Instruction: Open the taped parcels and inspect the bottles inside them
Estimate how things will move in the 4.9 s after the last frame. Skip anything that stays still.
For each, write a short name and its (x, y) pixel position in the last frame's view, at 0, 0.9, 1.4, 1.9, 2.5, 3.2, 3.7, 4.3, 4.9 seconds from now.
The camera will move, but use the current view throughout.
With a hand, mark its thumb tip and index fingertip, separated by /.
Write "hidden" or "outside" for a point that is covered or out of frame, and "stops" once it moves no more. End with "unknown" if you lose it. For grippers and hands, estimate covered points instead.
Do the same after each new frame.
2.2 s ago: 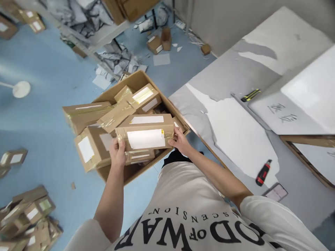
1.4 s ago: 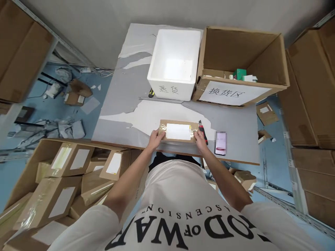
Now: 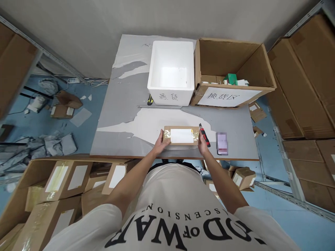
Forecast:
left hand: (170, 141)/(162, 130) (166, 139)/(166, 135) (167, 139)/(168, 136) (167, 151)/(166, 141) (165, 142)/(165, 137) (165, 136)/(164, 132) (164, 135)/(163, 131) (165, 144)/(165, 137) (162, 138)/(163, 133)
right hand: (203, 135)/(200, 131) (196, 137)/(194, 138) (192, 136)/(192, 137) (192, 152)/(194, 140) (195, 140)/(192, 139) (194, 134)/(192, 135) (198, 136)/(194, 133) (190, 145)/(194, 133) (193, 140)/(193, 132)

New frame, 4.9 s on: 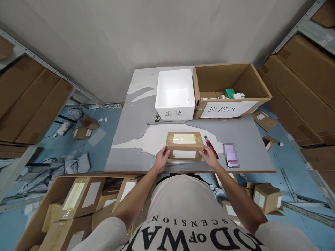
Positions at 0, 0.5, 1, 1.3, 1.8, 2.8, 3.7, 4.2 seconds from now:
red and black utility knife: (210, 146) (210, 146) (210, 146) (210, 146) (210, 146) (209, 144) (188, 141) (183, 145)
left hand: (170, 151)/(170, 146) (172, 153)/(171, 145) (169, 154)/(168, 148) (172, 161)/(170, 153) (171, 153)/(170, 147) (172, 147)/(170, 145) (178, 156)/(184, 152) (179, 156)/(184, 152)
right hand: (199, 151)/(199, 144) (198, 145)/(196, 146) (203, 150)/(201, 147) (199, 162)/(199, 151) (200, 151)/(198, 148) (208, 144)/(207, 145) (193, 144)/(187, 136) (188, 146)/(177, 144)

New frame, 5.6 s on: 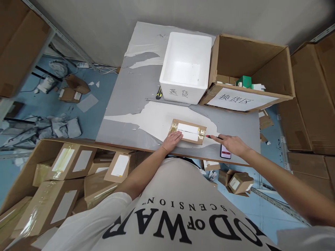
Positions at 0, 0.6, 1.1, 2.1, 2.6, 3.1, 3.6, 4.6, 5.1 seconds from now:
small taped cardboard parcel: (187, 132) (186, 129) (187, 130) (187, 129) (188, 129) (187, 129) (187, 130) (180, 129) (182, 128)
red and black utility knife: (215, 139) (215, 139) (210, 140) (210, 139) (211, 143) (221, 149) (206, 141) (194, 114) (199, 149)
left hand: (177, 139)/(183, 136) (183, 141)/(184, 131) (183, 141)/(183, 120) (184, 140)/(184, 120) (184, 139)/(184, 120) (184, 141)/(184, 120) (172, 121)/(174, 119) (172, 143)/(169, 141) (176, 124)/(172, 113)
right hand: (228, 142)/(210, 136) (218, 143)/(218, 136) (212, 142)/(211, 136) (212, 141)/(211, 135) (215, 147)/(212, 139) (222, 152)/(223, 145) (204, 142)/(207, 140) (191, 116)/(193, 113) (198, 151)/(199, 148)

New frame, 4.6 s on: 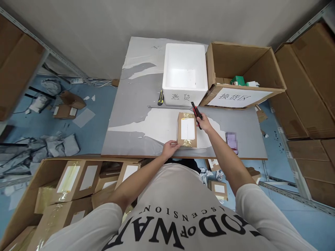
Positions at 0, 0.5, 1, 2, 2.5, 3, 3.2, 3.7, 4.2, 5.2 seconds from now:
red and black utility knife: (197, 115) (210, 146) (207, 147) (217, 130) (217, 139) (216, 141) (216, 143) (218, 148) (216, 138) (215, 138)
left hand: (181, 145)/(177, 144) (183, 127)/(176, 116) (180, 115)/(181, 114) (174, 134)/(172, 122) (187, 142)/(185, 121) (187, 141)/(184, 122) (187, 142)/(184, 123) (187, 143)/(184, 123) (187, 136)/(185, 125) (185, 149)/(189, 137)
right hand: (196, 117)/(196, 114) (209, 150)/(208, 147) (205, 149)/(205, 146) (213, 133)/(214, 129) (214, 144)/(215, 136) (215, 146)/(214, 138) (215, 150)/(213, 142) (219, 154)/(215, 146) (213, 145)/(216, 138) (193, 131)/(190, 122)

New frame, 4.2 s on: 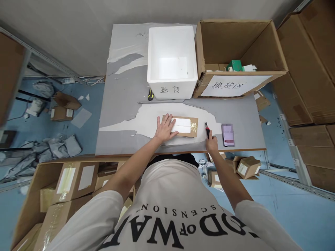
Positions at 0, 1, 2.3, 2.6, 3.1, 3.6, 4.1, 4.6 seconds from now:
red and black utility knife: (208, 132) (206, 138) stops
left hand: (178, 132)/(176, 120) (177, 145)/(180, 132) (167, 134)/(169, 115) (162, 136)/(170, 119) (174, 131)/(174, 129) (169, 131)/(165, 118) (174, 139)/(161, 117) (174, 137)/(160, 118)
right hand: (208, 138)/(211, 131) (185, 126)/(182, 117) (183, 133)/(180, 131) (183, 147)/(178, 137) (184, 126)/(183, 126) (199, 128)/(196, 122) (200, 127)/(201, 119) (175, 125)/(173, 123)

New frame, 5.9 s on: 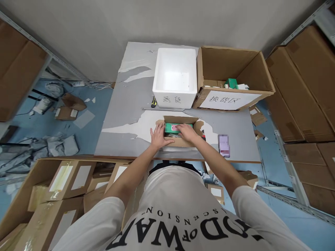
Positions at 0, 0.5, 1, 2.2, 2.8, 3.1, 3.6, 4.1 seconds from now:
small taped cardboard parcel: (181, 131) (181, 130) (181, 131) (170, 112) stops
green and white bottle carton: (176, 128) (177, 129) (171, 129) (186, 139) (184, 140) (182, 138) stops
left hand: (173, 140)/(165, 126) (173, 140)/(166, 126) (173, 141)/(166, 132) (178, 143)/(179, 133) (187, 148)/(180, 129) (186, 148)/(179, 127) stops
right hand: (180, 134)/(175, 128) (170, 135)/(166, 129) (176, 133)/(172, 126) (184, 141)/(186, 136) (182, 141)/(180, 134) (184, 143)/(180, 135) (187, 126)/(188, 119) (187, 132)/(183, 132)

